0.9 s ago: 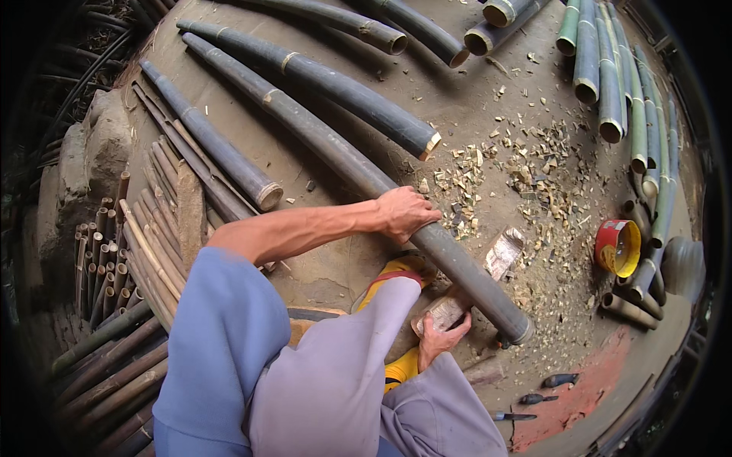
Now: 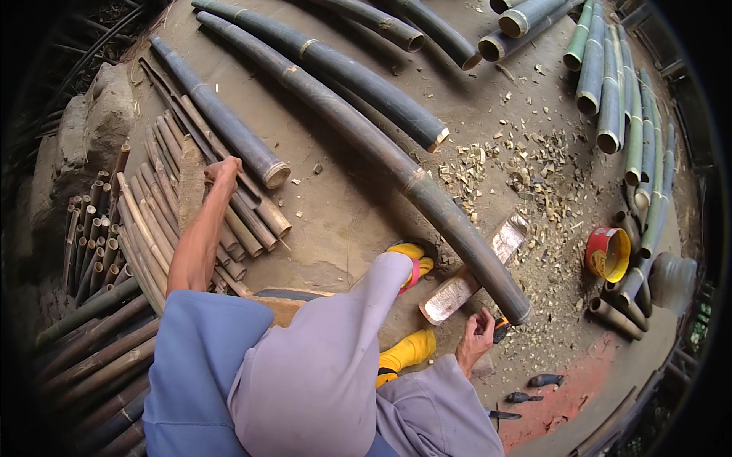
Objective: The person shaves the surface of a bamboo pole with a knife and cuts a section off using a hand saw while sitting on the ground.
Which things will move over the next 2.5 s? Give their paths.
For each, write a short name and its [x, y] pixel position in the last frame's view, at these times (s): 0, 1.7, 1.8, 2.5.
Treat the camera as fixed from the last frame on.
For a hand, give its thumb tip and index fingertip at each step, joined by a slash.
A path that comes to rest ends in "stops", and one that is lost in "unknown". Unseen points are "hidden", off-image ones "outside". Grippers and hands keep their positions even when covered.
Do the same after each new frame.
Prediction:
long brown split bamboo piece: [216, 162] [368, 140] [378, 141] [465, 226]
left hand: [242, 163]/[227, 159] [352, 121]/[353, 129] [358, 123]/[357, 132] [441, 241]/[477, 225]
right hand: [474, 320]/[484, 310] [480, 304]/[494, 270] [483, 303]/[497, 270] [453, 398]/[470, 397]

